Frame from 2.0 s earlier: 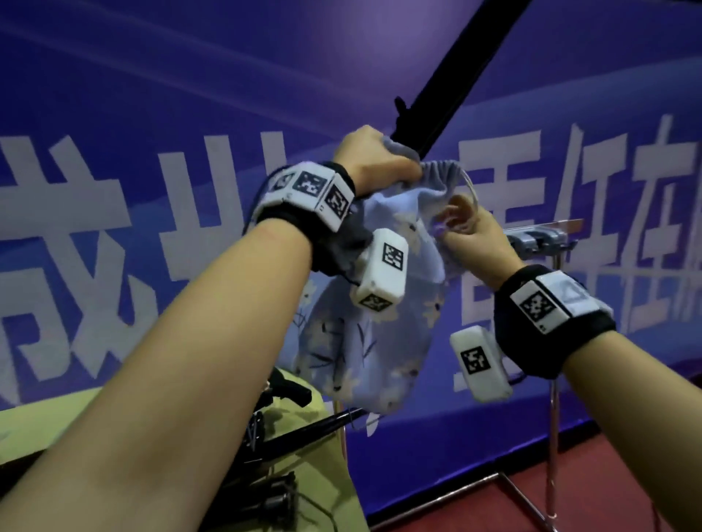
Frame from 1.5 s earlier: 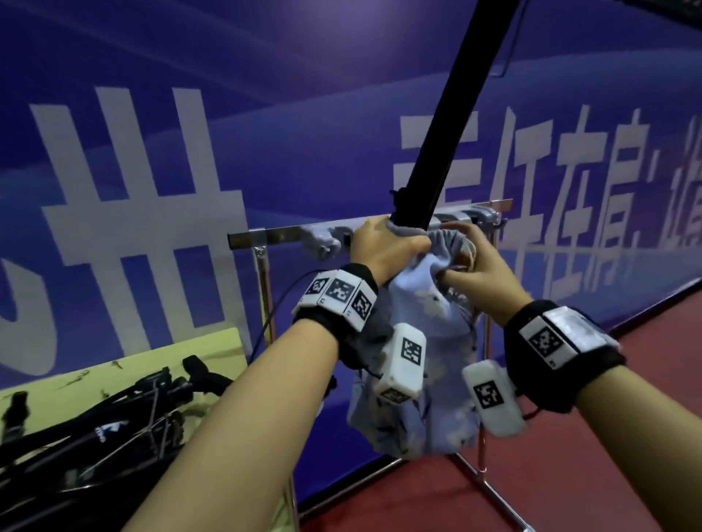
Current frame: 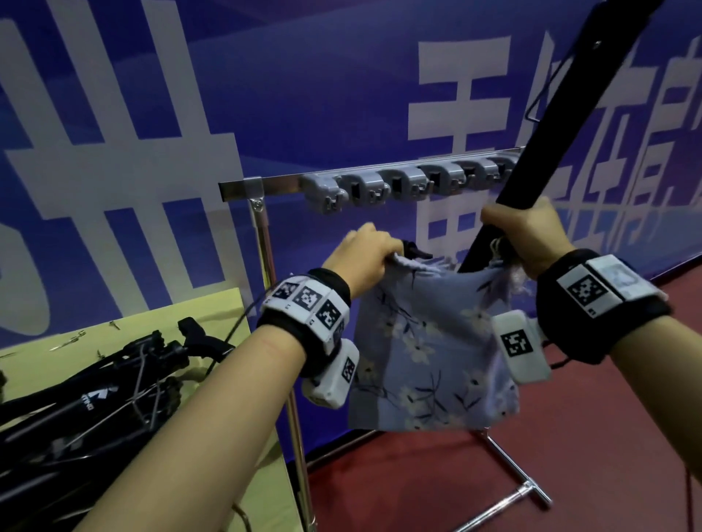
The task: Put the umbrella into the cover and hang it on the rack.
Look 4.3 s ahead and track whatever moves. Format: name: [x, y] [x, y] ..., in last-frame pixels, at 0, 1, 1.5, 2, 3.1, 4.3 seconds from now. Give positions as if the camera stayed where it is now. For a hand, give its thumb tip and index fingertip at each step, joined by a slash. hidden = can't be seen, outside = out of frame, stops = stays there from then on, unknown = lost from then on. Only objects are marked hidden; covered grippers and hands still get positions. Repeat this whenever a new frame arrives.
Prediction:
black hand pump: [526, 186] [487, 224] [491, 249] [450, 331] [469, 298] [382, 263]
blue floral drawstring bag: [437, 349] [452, 328] [459, 326] [367, 392] [428, 415] [414, 362]
left hand: [378, 252]/[393, 254] [369, 279]/[397, 227] [380, 231]/[391, 220] [397, 263]/[388, 247] [420, 247]/[427, 232] [401, 255]/[377, 253]
right hand: [479, 213]/[498, 217] [461, 273]/[468, 270] [458, 282]/[481, 273] [458, 314]/[445, 303] [451, 309]/[452, 311] [469, 306]/[497, 330]

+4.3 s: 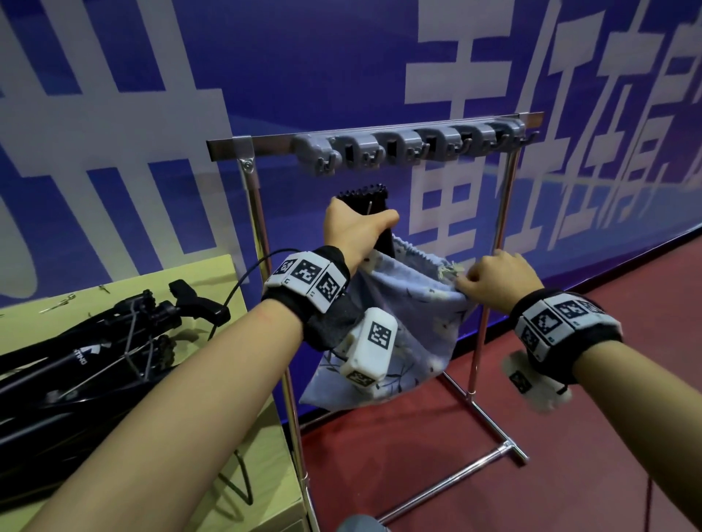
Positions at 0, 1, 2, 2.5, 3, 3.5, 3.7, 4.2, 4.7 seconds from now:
black hand pump: [375, 225] [375, 304] [402, 335] [441, 334] [448, 320] [452, 355] [430, 340] [445, 334] [435, 312]
blue floral drawstring bag: [404, 324] [402, 359] [384, 364] [402, 353] [394, 351] [434, 375] [412, 380] [417, 392] [410, 376]
left hand: [394, 216]/[370, 215] [382, 306]/[371, 290] [336, 287]/[348, 283] [359, 277]/[354, 284] [378, 276]/[392, 267] [407, 297]/[417, 306] [395, 282]/[403, 292] [400, 302]/[412, 286] [390, 303]/[398, 251]
right hand: [459, 271]/[486, 293] [438, 282]/[453, 299] [442, 276]/[448, 272] [464, 260]/[462, 261] [465, 281]/[444, 252] [466, 275]/[462, 236] [468, 261]/[462, 265] [456, 284]/[446, 289] [459, 265]/[459, 276]

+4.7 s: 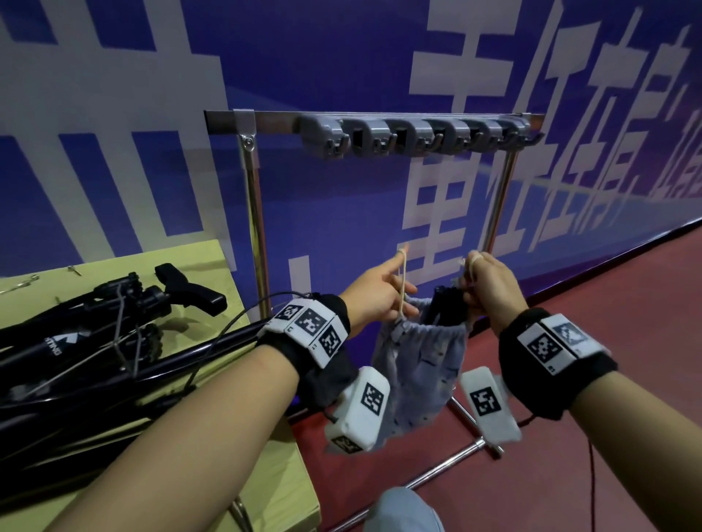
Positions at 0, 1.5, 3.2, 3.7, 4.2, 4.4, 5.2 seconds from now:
black hand pump: [444, 308] [417, 320] [410, 260] [346, 187] [337, 185] [339, 190] [341, 219]
blue floral drawstring bag: [417, 373] [394, 385] [388, 355] [362, 300] [333, 299] [329, 303] [344, 314]
left hand: [399, 297]/[408, 244] [402, 264]/[409, 289] [398, 187]/[397, 193] [350, 128]/[360, 130] [333, 122]/[345, 137] [343, 119]/[352, 134] [312, 107]/[320, 113]
right hand: [469, 261]/[470, 272] [458, 259]/[447, 282] [388, 203]/[380, 212] [369, 143]/[360, 160] [357, 160]/[347, 155] [356, 165]/[347, 161] [374, 176]/[360, 166]

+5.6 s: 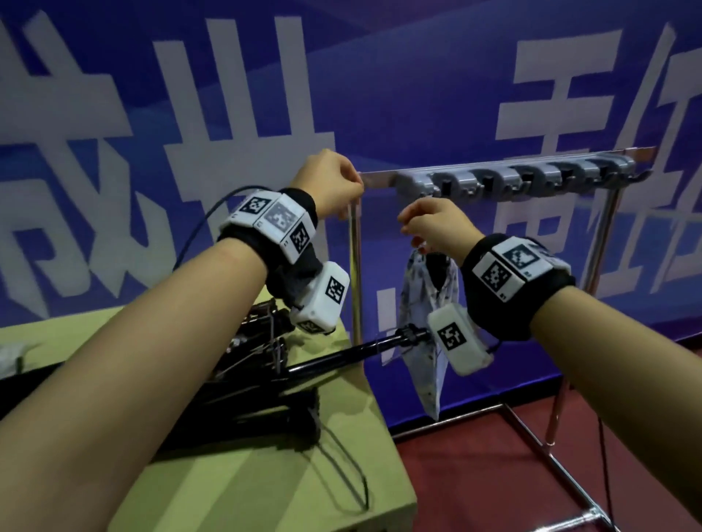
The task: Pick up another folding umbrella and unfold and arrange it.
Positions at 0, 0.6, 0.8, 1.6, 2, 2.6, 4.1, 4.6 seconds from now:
black hand pump with T-handle and hose: hidden outside outside outside outside outside [62, 292] [99, 265]
white leaf-print bag: [9, 360] [9, 360] [9, 360] [9, 360] [9, 360] [9, 360] [28, 300] [74, 304]
left hand: [353, 190]/[362, 197] [159, 308]/[169, 308] [121, 331]/[137, 313] [42, 278]/[75, 265] [111, 330]/[125, 326] outside/[54, 273] outside outside
right hand: [408, 229]/[401, 225] [269, 302]/[280, 305] [251, 324]/[268, 308] [236, 252]/[235, 227] [210, 218]/[207, 189] [260, 203]/[251, 180] [231, 233]/[240, 223] [249, 222]/[257, 215]

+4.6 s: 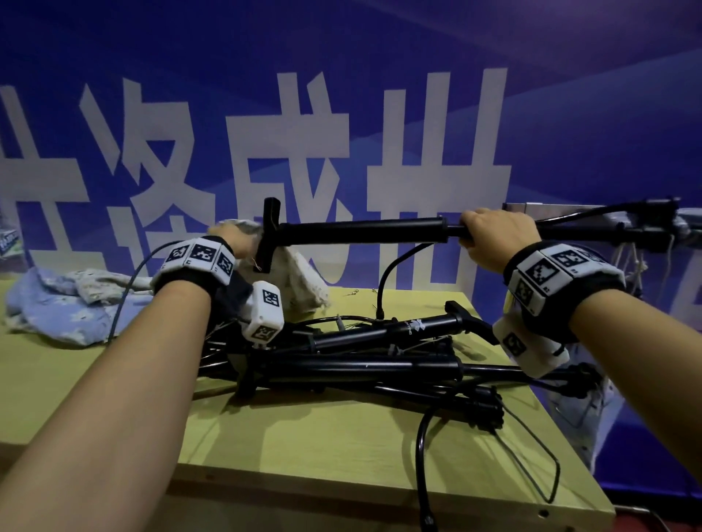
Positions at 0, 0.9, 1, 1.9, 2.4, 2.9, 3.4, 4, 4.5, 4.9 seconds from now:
black hand pump with T-handle and hose: [455, 230] [451, 139] [454, 145] [367, 235] [371, 269] [374, 273] [380, 275] [394, 258] [404, 266] [405, 266]
white leaf-print bag: [280, 274] [179, 305] stops
left hand: [246, 250]/[235, 248] [379, 200]/[376, 206] [358, 172]/[366, 178] [307, 237]/[303, 238] [310, 249]/[307, 251] [313, 253]/[305, 250] [319, 252]/[308, 244] [343, 236]/[341, 238] [345, 244]/[339, 238] [352, 243]/[341, 233]
right hand: [461, 229]/[464, 225] [458, 168]/[464, 173] [462, 176]/[466, 181] [532, 243]/[538, 220] [538, 285]/[558, 282] [537, 280]/[540, 273] [553, 288]/[554, 290] [542, 288]/[545, 290] [556, 287]/[562, 288] [524, 288]/[529, 282]

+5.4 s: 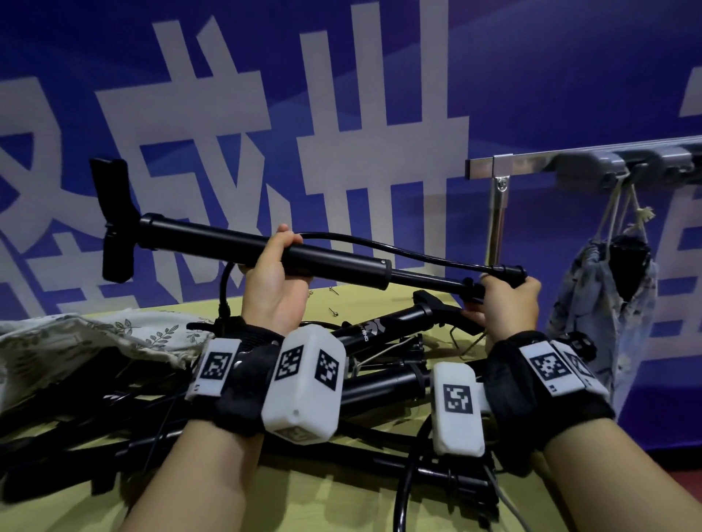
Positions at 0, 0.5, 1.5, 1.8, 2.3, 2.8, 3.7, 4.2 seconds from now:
black hand pump with T-handle and hose: [318, 262] [354, 266] [343, 261] [339, 261] [344, 262] [354, 261] [456, 185] [523, 271]
left hand: [295, 232]/[285, 222] [215, 225]/[221, 227] [253, 234]/[245, 237] [266, 234]/[238, 223] [283, 236]/[248, 220] [267, 222]/[279, 230] [386, 109]/[412, 124] [438, 162]/[422, 165]
right hand: [479, 274]/[501, 272] [519, 269]/[545, 260] [498, 289]/[506, 239] [484, 293]/[475, 242] [475, 298]/[459, 249] [477, 261]/[493, 252] [413, 117]/[413, 148] [502, 73]/[481, 73]

